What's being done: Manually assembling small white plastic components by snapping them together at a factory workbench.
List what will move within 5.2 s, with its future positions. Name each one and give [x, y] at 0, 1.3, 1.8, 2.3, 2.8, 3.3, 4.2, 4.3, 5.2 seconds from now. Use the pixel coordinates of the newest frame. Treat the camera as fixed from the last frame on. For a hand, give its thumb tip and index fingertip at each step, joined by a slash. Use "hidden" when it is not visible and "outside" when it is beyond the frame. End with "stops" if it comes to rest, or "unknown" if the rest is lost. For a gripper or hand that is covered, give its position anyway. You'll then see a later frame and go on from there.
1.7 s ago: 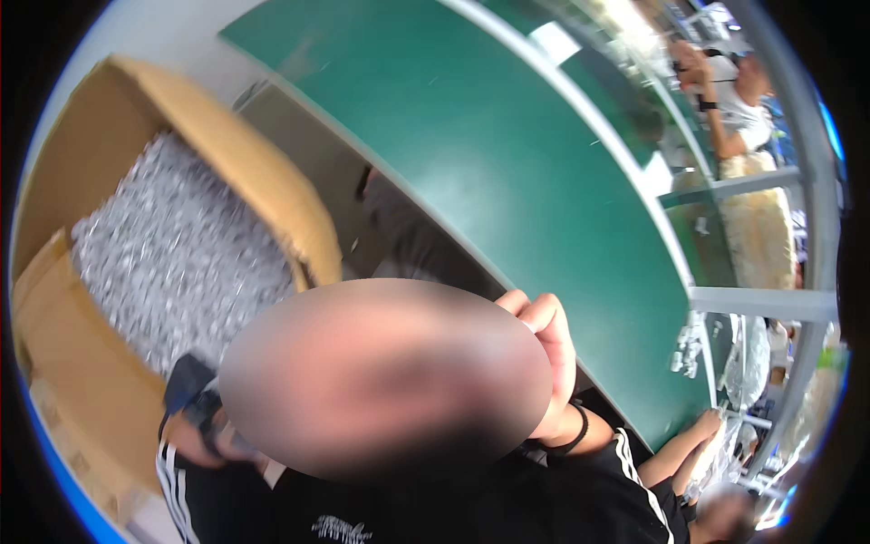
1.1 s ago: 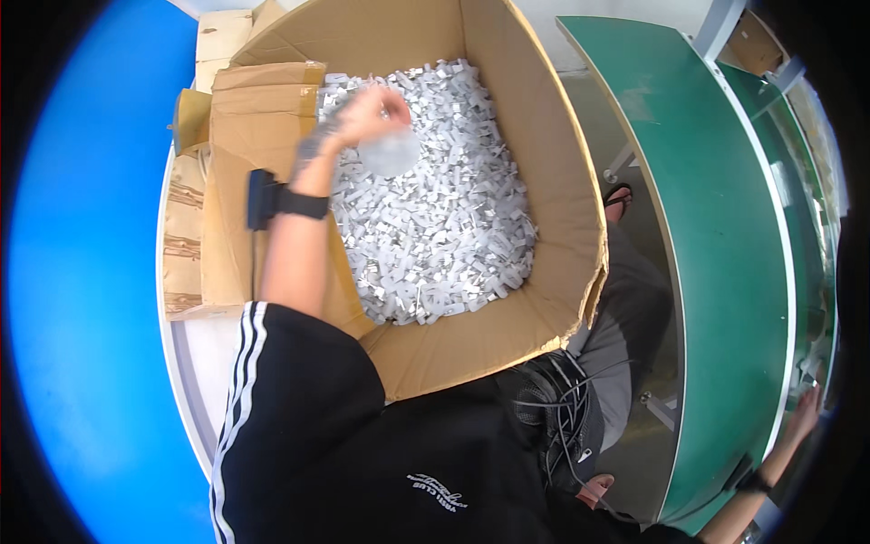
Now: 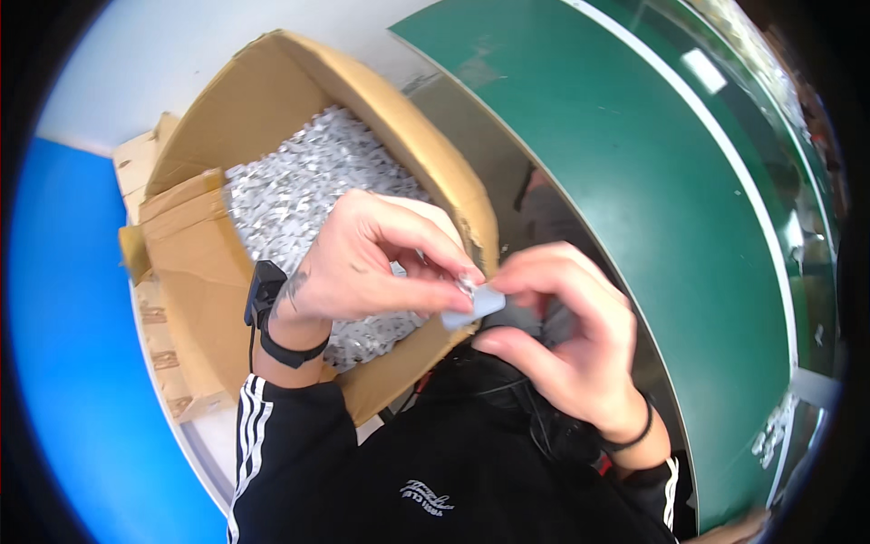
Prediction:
small white plastic component: [473, 306] [604, 391] [619, 398] [616, 398] [615, 395] [764, 337] [832, 286] hidden hidden
left hand: [456, 305]/[464, 278] [582, 397]/[610, 374] [585, 408]/[616, 381] [574, 413]/[596, 390] [576, 410]/[599, 379] [571, 417]/[595, 384] [200, 352]/[208, 340] [221, 206]/[247, 186] [399, 269]/[404, 261]
right hand: [481, 333]/[504, 288] [599, 379]/[606, 362] [591, 395]/[604, 382] [589, 398]/[602, 385] [588, 400]/[599, 386] [588, 406]/[598, 395] [831, 294]/[828, 289] [818, 278]/[815, 275] [540, 353]/[534, 338]

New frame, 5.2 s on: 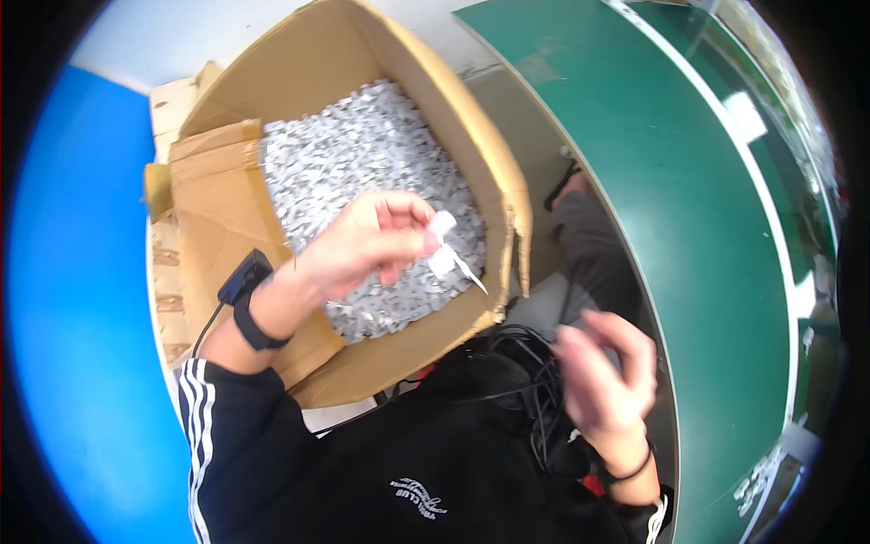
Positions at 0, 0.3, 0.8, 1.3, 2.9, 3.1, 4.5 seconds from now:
small white plastic component: [443, 246] [604, 348] [629, 383] [614, 397] hidden hidden hidden
left hand: [433, 243]/[437, 237] [569, 361]/[594, 324] [597, 383]/[623, 348] [589, 410]/[623, 369] [351, 278]/[352, 267] [361, 297]/[355, 277] [610, 371]/[627, 355]
right hand: [561, 352]/[561, 335] [602, 362]/[611, 358] [617, 383]/[626, 369] [607, 395]/[612, 387] unknown

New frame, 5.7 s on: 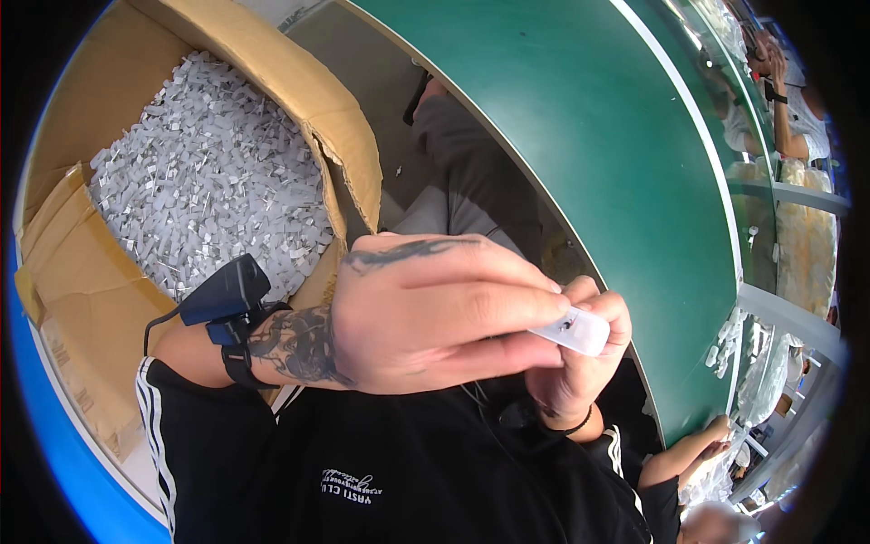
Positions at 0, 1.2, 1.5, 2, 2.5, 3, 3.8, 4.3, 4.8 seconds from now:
small white plastic component: [572, 329] [564, 333] [557, 327] [668, 202] [742, 169] [621, 370] [596, 380] hidden hidden
left hand: [525, 349]/[547, 298] [531, 361]/[555, 309] [526, 355]/[548, 305] [471, 482]/[517, 402] [48, 338]/[69, 221] [579, 381]/[641, 333] [556, 404]/[613, 355] [240, 258]/[242, 243] [268, 279]/[264, 267]
right hand: [561, 333]/[571, 315] [547, 344]/[566, 329] [544, 342]/[564, 326] [673, 209]/[666, 198] [745, 189]/[738, 178] [602, 365]/[608, 346] [592, 385]/[592, 351] [760, 188]/[752, 181] [742, 320]/[740, 285]

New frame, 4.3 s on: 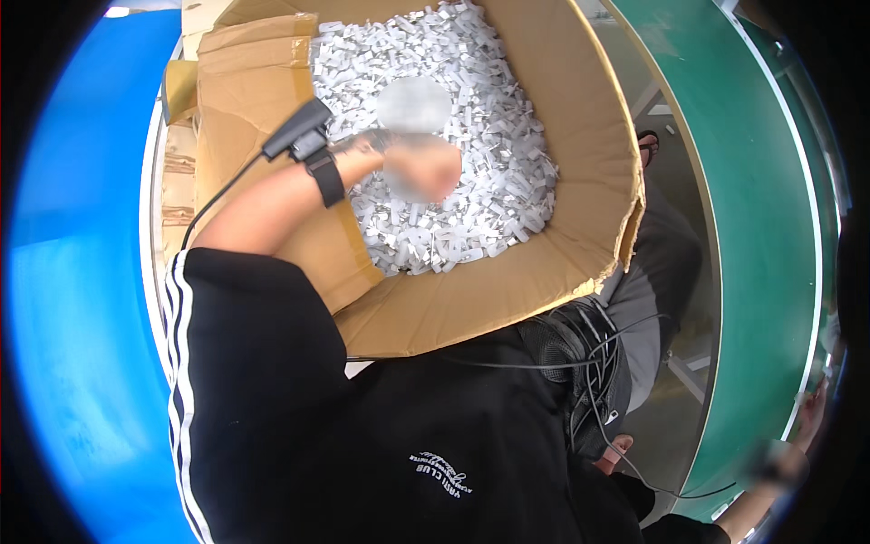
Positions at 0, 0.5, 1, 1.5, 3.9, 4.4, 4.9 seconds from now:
small white plastic component: hidden hidden [637, 370] [699, 382] hidden hidden hidden
small white plastic component: hidden hidden hidden hidden hidden [546, 211] [693, 376]
left hand: [438, 202]/[444, 191] [446, 235]/[448, 223] [613, 359]/[647, 349] [679, 362]/[692, 358] [473, 249]/[472, 228] [534, 198]/[547, 198] [705, 357]/[695, 362]
right hand: [826, 390]/[824, 381] [775, 472]/[785, 448] [615, 396]/[648, 357] [679, 390]/[696, 375] [748, 447]/[768, 433] [640, 383]/[702, 333] [687, 386]/[712, 382]

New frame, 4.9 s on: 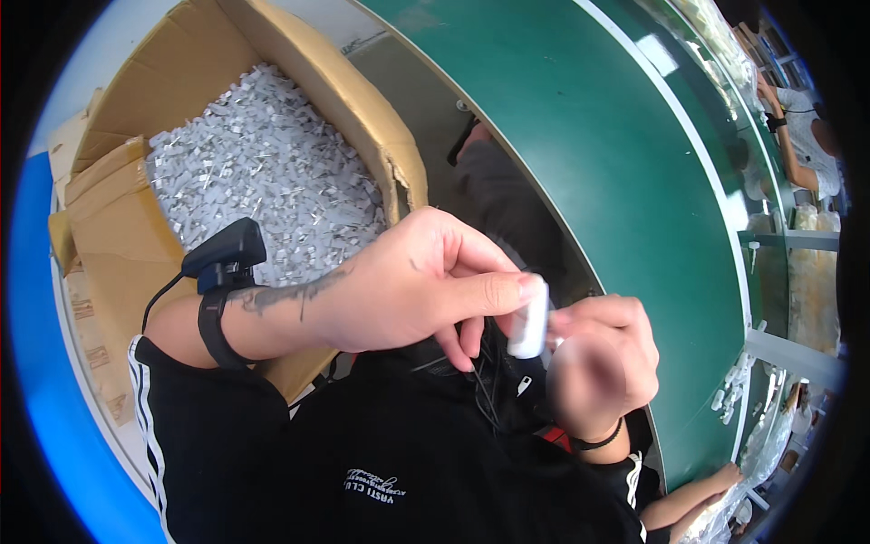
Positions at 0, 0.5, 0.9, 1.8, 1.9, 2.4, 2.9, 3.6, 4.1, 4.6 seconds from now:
small white plastic component: [530, 320] [584, 340] [574, 349] [578, 321] [581, 321] hidden hidden hidden hidden hidden
small white plastic component: hidden hidden hidden hidden hidden hidden hidden [421, 358] [572, 315] [569, 344]
left hand: [523, 298]/[530, 304] [562, 361]/[581, 311] [550, 353]/[580, 324] [543, 331]/[570, 278] [544, 329]/[571, 276] [276, 178]/[273, 171] [279, 285]/[285, 271] [389, 341]/[407, 335] [546, 318]/[568, 287] [549, 357]/[577, 314]
right hand: [540, 330]/[551, 316] [572, 337]/[589, 329] [562, 351]/[577, 341] [572, 335]/[581, 320] [574, 334]/[583, 320] [759, 206]/[750, 201] [752, 330]/[763, 303] [455, 352]/[462, 304] [558, 321]/[575, 314] [553, 343]/[566, 333]

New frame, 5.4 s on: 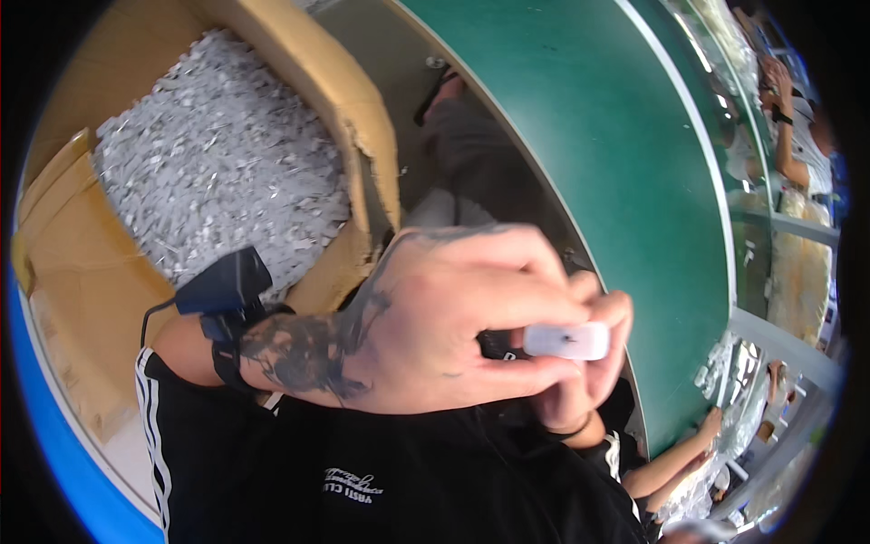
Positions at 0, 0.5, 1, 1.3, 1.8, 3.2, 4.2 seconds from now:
small white plastic component: hidden hidden hidden hidden [391, 310] [548, 343] [577, 374]
left hand: [550, 364]/[582, 312] [247, 248]/[242, 233] [256, 278]/[246, 265] [245, 255]/[237, 250] [340, 303]/[338, 304] [502, 349]/[506, 329] [544, 372]/[568, 355]
right hand: [572, 353]/[587, 328] [767, 221]/[761, 215] [755, 357]/[761, 322] [675, 348]/[688, 303] [422, 332]/[436, 300] [542, 338]/[554, 326] [555, 385]/[567, 342]

